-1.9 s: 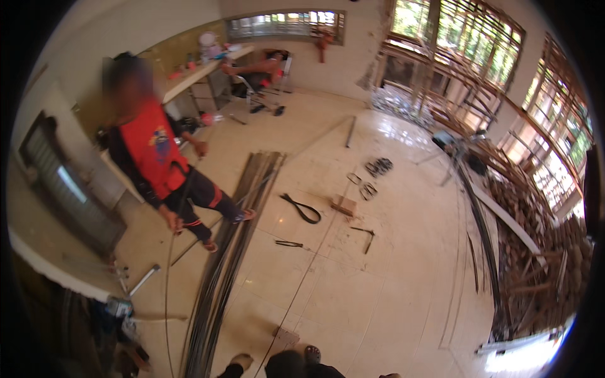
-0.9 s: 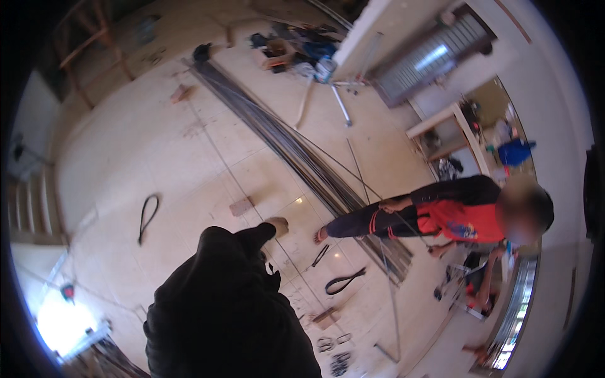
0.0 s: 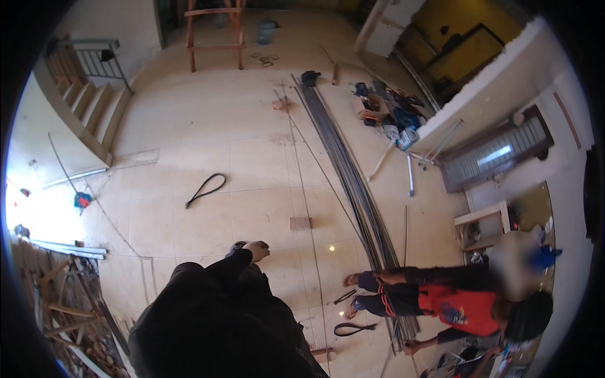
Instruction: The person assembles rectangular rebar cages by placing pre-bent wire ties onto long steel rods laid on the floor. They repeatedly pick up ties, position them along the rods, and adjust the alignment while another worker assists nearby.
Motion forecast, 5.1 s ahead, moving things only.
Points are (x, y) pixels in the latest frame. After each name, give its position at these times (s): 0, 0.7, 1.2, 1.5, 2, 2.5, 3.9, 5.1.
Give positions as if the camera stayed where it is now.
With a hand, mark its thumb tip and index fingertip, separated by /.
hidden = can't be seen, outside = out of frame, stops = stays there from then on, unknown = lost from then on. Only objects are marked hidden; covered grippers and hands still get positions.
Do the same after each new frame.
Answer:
long steel rod: (309, 219) (309, 219) (309, 219) (309, 219) (309, 219) (276, 150) (274, 153) (273, 160)
long steel rod: (345, 210) (345, 210) (345, 210) (345, 210) (345, 210) (345, 210) (345, 210) (289, 158)
left hand: (267, 254)/(264, 250) (204, 186)/(188, 178) (234, 94)/(230, 84) (253, 82)/(252, 83) (275, 96)/(272, 102) (277, 94)/(275, 96) (272, 95)/(269, 94) (280, 103)/(284, 108)
right hand: (312, 334)/(308, 337) (268, 273)/(271, 275) (280, 146)/(284, 144) (273, 95)/(272, 100) (265, 114)/(268, 116) (269, 109)/(269, 114) (270, 104)/(274, 112) (269, 105)/(270, 107)

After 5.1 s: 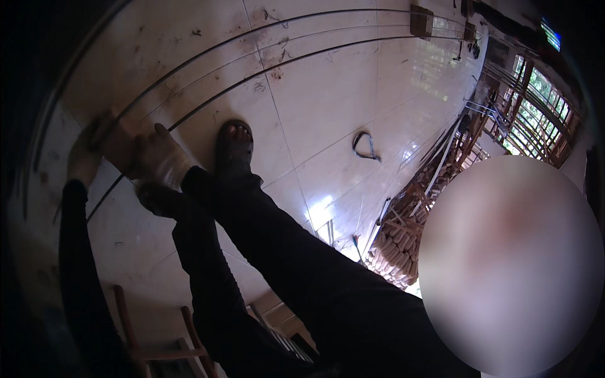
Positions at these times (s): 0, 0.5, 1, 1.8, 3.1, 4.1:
long steel rod: (302, 57) (312, 57) (300, 62) (415, 26) stops
long steel rod: (293, 19) (304, 15) (297, 23) (524, 86) stops
left hand: (94, 144)/(95, 121) (90, 138)/(92, 121) (94, 158)/(92, 153) (225, 294)/(205, 274) (488, 65)/(478, 55) (507, 93)/(501, 84)
right hand: (143, 166)/(144, 156) (150, 162)/(146, 148) (142, 169)/(144, 151) (329, 243)/(325, 237) (410, 191)/(404, 192) (485, 128)/(484, 129)

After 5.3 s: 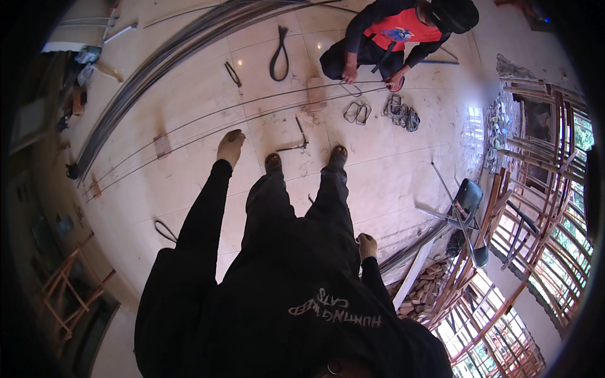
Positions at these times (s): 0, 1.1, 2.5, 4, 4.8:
long-handled metal pincers: (302, 142) (301, 138) (372, 147) stops
bunch of rectangular steel ties: hidden hidden (394, 110) (362, 144) (361, 138)
bunch of rectangular steel ties: hidden hidden (392, 110) (368, 128) (364, 125)
left hand: (241, 136)/(240, 132) (286, 153)/(284, 150) (288, 135)/(293, 123) (358, 125)/(357, 116) (336, 128)/(329, 128)
right hand: (361, 233)/(356, 236) (301, 150)/(300, 147) (395, 117)/(400, 111) (363, 142)/(369, 148) (364, 139)/(363, 135)

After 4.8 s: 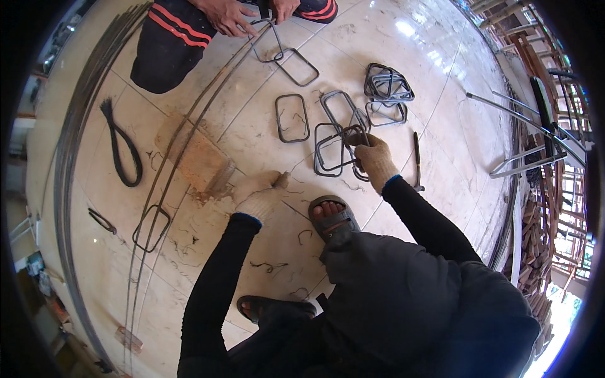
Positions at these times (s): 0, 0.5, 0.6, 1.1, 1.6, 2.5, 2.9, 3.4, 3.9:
bunch of rectangular steel ties: (350, 151) (340, 155) (342, 158) (344, 156) (360, 157) (292, 162) (295, 184) (281, 181) (259, 183)
left hand: (286, 176)/(277, 185) (287, 184)/(279, 190) (287, 181)/(277, 188) (286, 183)/(278, 189) (286, 174)/(279, 181) (278, 156)/(290, 158) (300, 161)/(300, 161) (286, 168)/(274, 168) (250, 179)/(242, 174)
right hand: (357, 148)/(349, 141) (352, 131)/(347, 139) (360, 137)/(349, 143) (353, 132)/(342, 150) (362, 139)/(362, 143) (298, 174)/(297, 170) (304, 186)/(300, 176) (320, 177)/(327, 172) (335, 198)/(349, 192)

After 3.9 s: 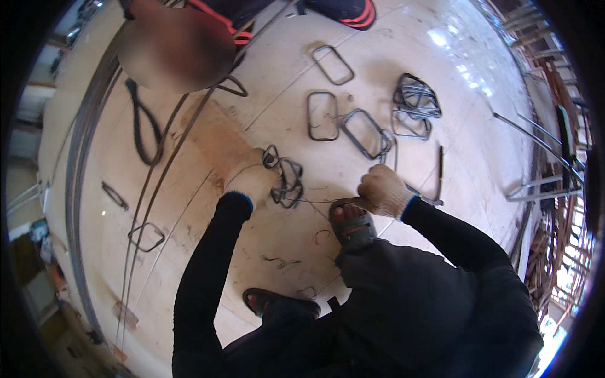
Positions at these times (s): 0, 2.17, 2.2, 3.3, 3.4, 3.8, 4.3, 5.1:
bunch of rectangular steel ties: (284, 177) (268, 225) (269, 224) (257, 227) (254, 232) (227, 256) (211, 229) (207, 226)
bunch of rectangular steel ties: (367, 134) (332, 127) (331, 127) (261, 193) (244, 204) (241, 231) stops
left hand: (276, 171)/(267, 166) (265, 168)/(271, 176) (267, 166)/(273, 175) (261, 201)/(269, 190) (248, 212)/(256, 202) (261, 277)/(257, 265) (223, 240)/(223, 239) (221, 238)/(219, 233)
right hand: (357, 201)/(372, 197) (338, 124)/(355, 121) (339, 122)/(355, 118) (278, 220)/(267, 173) (271, 242)/(250, 189) (259, 290)/(226, 260) (362, 219)/(358, 211) (324, 123)/(324, 121)

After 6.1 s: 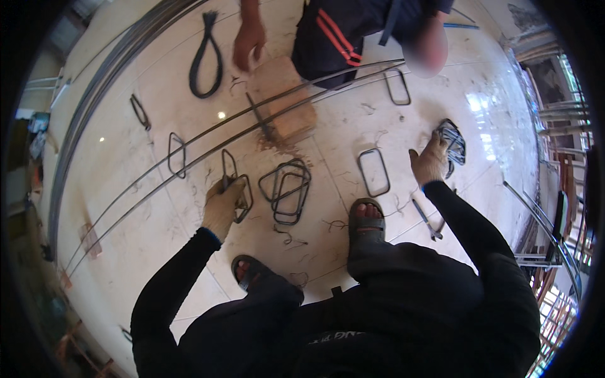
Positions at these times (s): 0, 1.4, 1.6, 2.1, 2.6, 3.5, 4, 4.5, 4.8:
rectangular steel tie: (373, 172) (300, 192) (319, 171) (286, 195) (254, 224) (264, 221) (284, 215) (287, 203) (281, 197)
bunch of rectangular steel ties: (235, 186) (265, 196) (274, 196) (273, 202) (249, 222) (260, 217) (276, 214) (281, 203) (276, 195)
bunch of rectangular steel ties: (286, 189) (286, 189) (286, 189) (286, 189) (283, 193) (311, 185) (299, 194) (302, 189) (310, 196)
left hand: (240, 181)/(240, 191) (246, 185)/(264, 187) (276, 195)/(288, 190) (265, 190)/(278, 187) (239, 208)/(247, 216) (255, 202)/(261, 210) (284, 198)/(288, 202) (281, 194)/(284, 190) (284, 207)/(284, 196)
right hand: (413, 148)/(434, 132) (294, 216)/(300, 209) (298, 188)/(296, 183) (292, 205)/(286, 191) (301, 183)/(285, 162) (318, 191)/(325, 199) (311, 196)/(304, 205) (297, 200)/(302, 203) (304, 207)/(301, 204)

